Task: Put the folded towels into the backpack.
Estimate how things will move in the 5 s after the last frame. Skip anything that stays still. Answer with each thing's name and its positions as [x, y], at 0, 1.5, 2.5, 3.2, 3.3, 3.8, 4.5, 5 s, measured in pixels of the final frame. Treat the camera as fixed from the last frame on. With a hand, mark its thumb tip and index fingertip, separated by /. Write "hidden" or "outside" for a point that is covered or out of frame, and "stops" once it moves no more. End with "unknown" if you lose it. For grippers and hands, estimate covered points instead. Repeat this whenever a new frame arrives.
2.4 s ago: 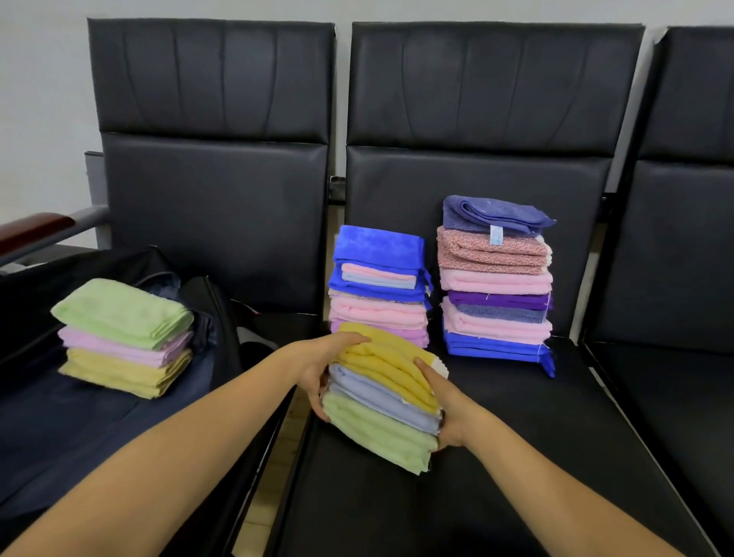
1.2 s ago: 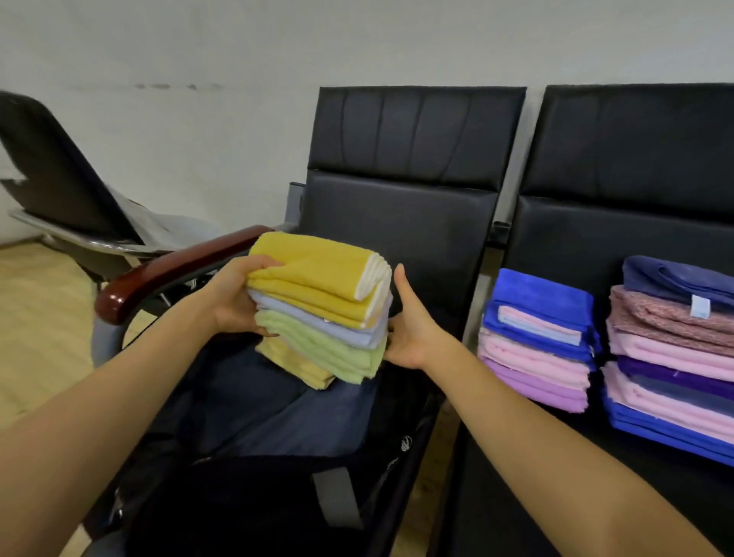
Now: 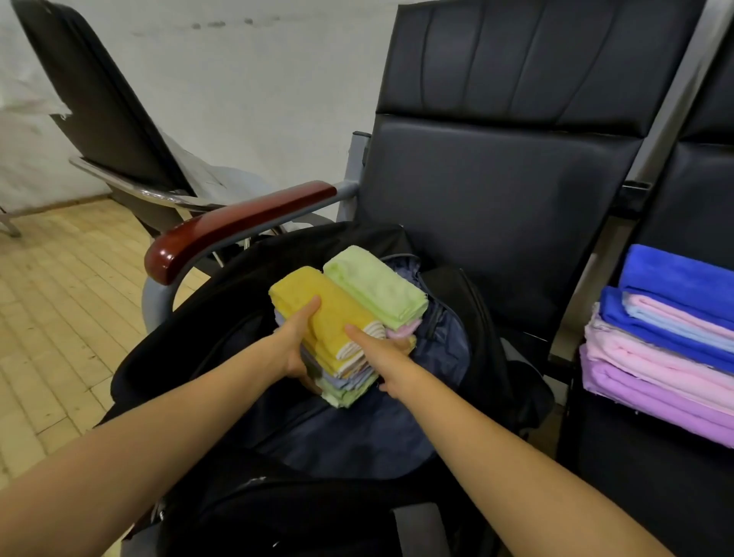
yellow, pale blue and green towel stack: [328, 333] [373, 341] stops
bright blue-topped towel stack: [677, 304] [677, 304] [694, 306] [683, 309] [695, 303] [693, 308] [699, 273] [611, 263]
left hand: [325, 294]/[314, 331] [666, 285]/[623, 300] [706, 275]/[672, 299] [698, 293]/[655, 299] [720, 287]/[668, 290] [705, 293]/[680, 302] [697, 247]/[691, 258] [585, 236]/[577, 248]
right hand: [346, 325]/[391, 339] [691, 388]/[733, 299] [665, 378]/[731, 304] [661, 406]/[711, 326] [657, 406]/[715, 331] [651, 405]/[709, 336] outside outside/[662, 273]

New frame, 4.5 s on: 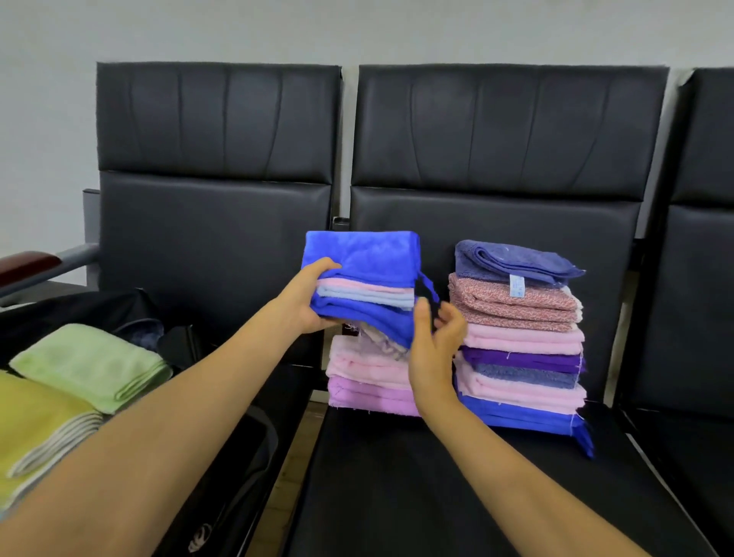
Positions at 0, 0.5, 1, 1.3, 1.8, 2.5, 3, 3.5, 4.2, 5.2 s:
bright blue-topped towel stack: [365, 287] [226, 308] outside outside outside outside outside stops
pink and lilac towel stack: [369, 378] [369, 378] [369, 378] [369, 378] [369, 378] [369, 378] [369, 378] [383, 375] [387, 383] [387, 383]
indigo towel with white tag: [516, 263] [516, 263] [516, 263] [516, 263] [516, 263] [516, 263] [516, 263] [516, 263] [520, 265] [379, 329]
left hand: [349, 269]/[350, 278] [196, 288]/[183, 301] outside outside outside outside [179, 393]/[168, 384] [365, 356]/[334, 365] [503, 239]/[494, 257] [361, 322]/[356, 331]
right hand: [421, 300]/[434, 301] [339, 259]/[270, 307] outside outside outside [16, 472]/[46, 479] [211, 357]/[205, 364] [401, 366]/[403, 355] [518, 290]/[511, 268] [418, 333]/[418, 315]

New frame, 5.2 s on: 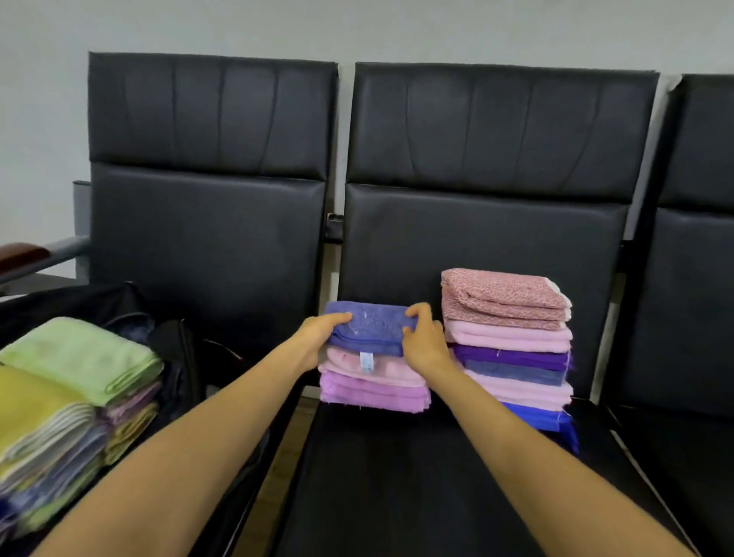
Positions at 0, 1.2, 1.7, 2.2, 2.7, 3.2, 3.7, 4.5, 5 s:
pink and lilac towel stack: [374, 381] [329, 352] [110, 387] [127, 456] [168, 454] [152, 448] [140, 465] [64, 483] outside
indigo towel with white tag: [372, 326] [315, 290] outside [18, 424] [102, 409] [110, 400] [120, 411] [32, 432] [38, 415]
black backpack: [109, 448] [109, 448] [109, 448] [109, 448] [109, 448] [109, 448] [109, 448] [109, 448] outside
left hand: [354, 319]/[349, 328] [294, 284]/[301, 308] [23, 315]/[49, 328] [71, 396]/[76, 405] [140, 397]/[136, 404] [129, 392]/[127, 395] [133, 405]/[140, 379] [39, 361]/[67, 351] outside
right hand: [410, 330]/[410, 313] [403, 340]/[357, 359] [143, 301]/[128, 339] [126, 421]/[146, 412] [171, 417]/[215, 403] [174, 413]/[206, 405] [186, 418]/[208, 417] [120, 382]/[131, 360] outside/[25, 368]

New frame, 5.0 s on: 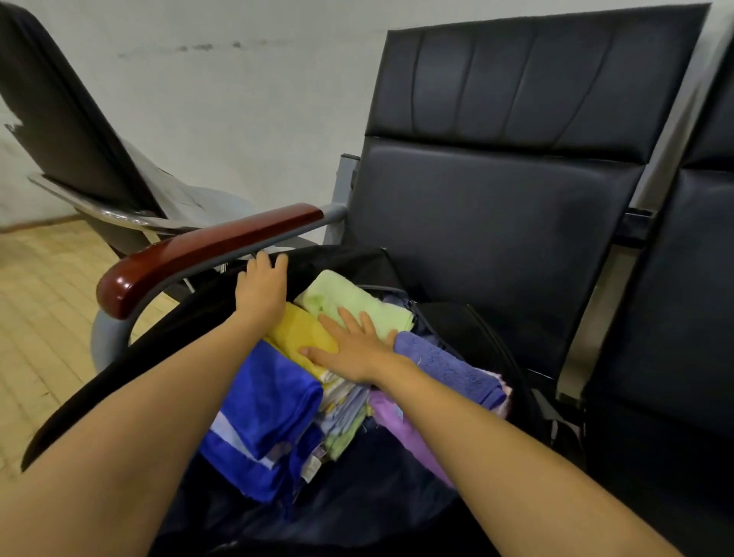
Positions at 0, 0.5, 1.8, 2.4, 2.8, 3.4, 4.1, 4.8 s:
pink and lilac towel stack: [407, 431] [407, 431] [407, 431] [407, 431] [407, 431] [415, 440] [434, 451] [682, 520]
indigo towel with white tag: [450, 370] [450, 370] [450, 370] [450, 370] [450, 370] [426, 371] [416, 363] [382, 350]
black backpack: [315, 448] [323, 446] [400, 338] stops
left hand: [271, 287]/[276, 257] [283, 219]/[271, 224] [364, 389]/[355, 354] [361, 428]/[389, 390] [344, 417]/[362, 383] [406, 359]/[407, 394] [393, 367]/[387, 376] outside
right hand: [304, 348]/[321, 313] [302, 360]/[320, 315] [391, 432]/[396, 352] [402, 447]/[407, 351] [409, 428]/[401, 347] [436, 453]/[407, 360] [431, 438]/[413, 363] outside

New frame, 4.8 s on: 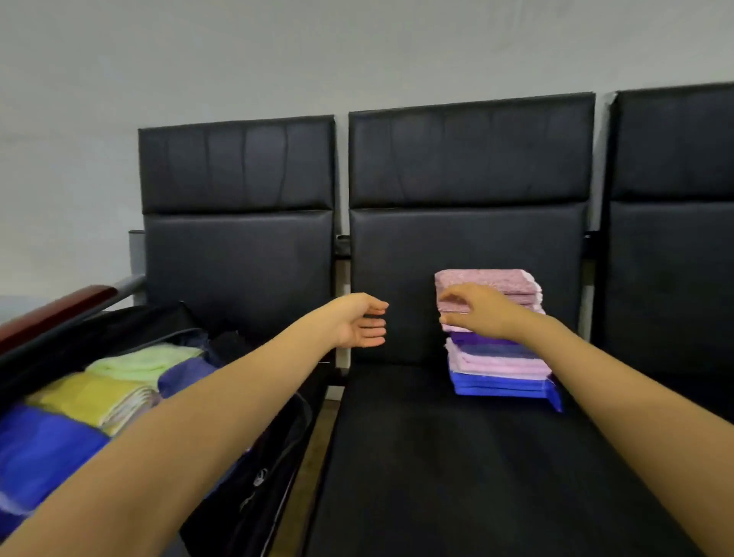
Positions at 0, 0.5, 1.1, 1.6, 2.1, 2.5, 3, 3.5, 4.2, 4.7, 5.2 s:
pink and lilac towel stack: [215, 427] [241, 421] stops
speckled pink, pink and purple towel stack: [489, 301] [489, 301] [487, 304] [494, 292] [479, 246] [479, 279] [493, 305] [516, 267] [238, 344] [179, 435] [188, 442]
left hand: [388, 311]/[390, 316] [461, 268]/[447, 301] [499, 286]/[492, 296] [506, 275]/[501, 286] [463, 227]/[461, 247] [469, 263]/[464, 270] [489, 282]/[475, 300] [513, 235]/[513, 248] [191, 321]/[199, 321] [143, 417]/[152, 424] [163, 411]/[135, 436]
right hand: [441, 319]/[436, 299] [510, 336]/[509, 287] [513, 344]/[522, 297] [524, 323]/[532, 282] [556, 270]/[499, 294] [526, 262]/[507, 277] [519, 295]/[512, 305] [598, 255]/[534, 276] [266, 314]/[265, 336] [199, 428]/[196, 441] [204, 446]/[203, 451]

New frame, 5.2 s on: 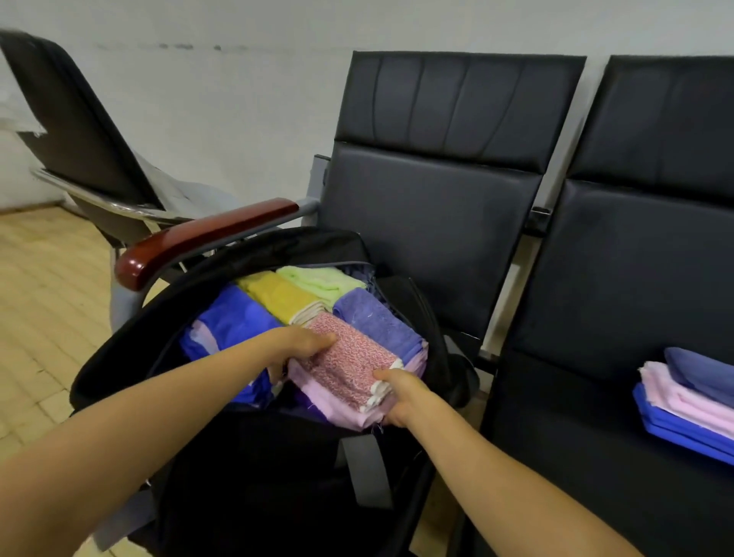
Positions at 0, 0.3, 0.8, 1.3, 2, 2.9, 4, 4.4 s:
speckled pink, pink and purple towel stack: [346, 369] [346, 368] [356, 363] stops
slate, pink and blue towel stack: [688, 404] [688, 404] [688, 404] [688, 404] [688, 404] [719, 407] [297, 349] [302, 401]
left hand: [339, 333]/[304, 345] [344, 348]/[327, 382] [361, 336]/[351, 375] [364, 319]/[348, 332] [698, 360]/[636, 375] outside/[724, 385] [282, 337]/[271, 335] [287, 381]/[266, 385]
right hand: [366, 379]/[364, 383] [374, 356]/[415, 335] [368, 349]/[387, 322] [409, 337]/[420, 319] outside outside [323, 371]/[323, 366] [317, 437]/[312, 440]

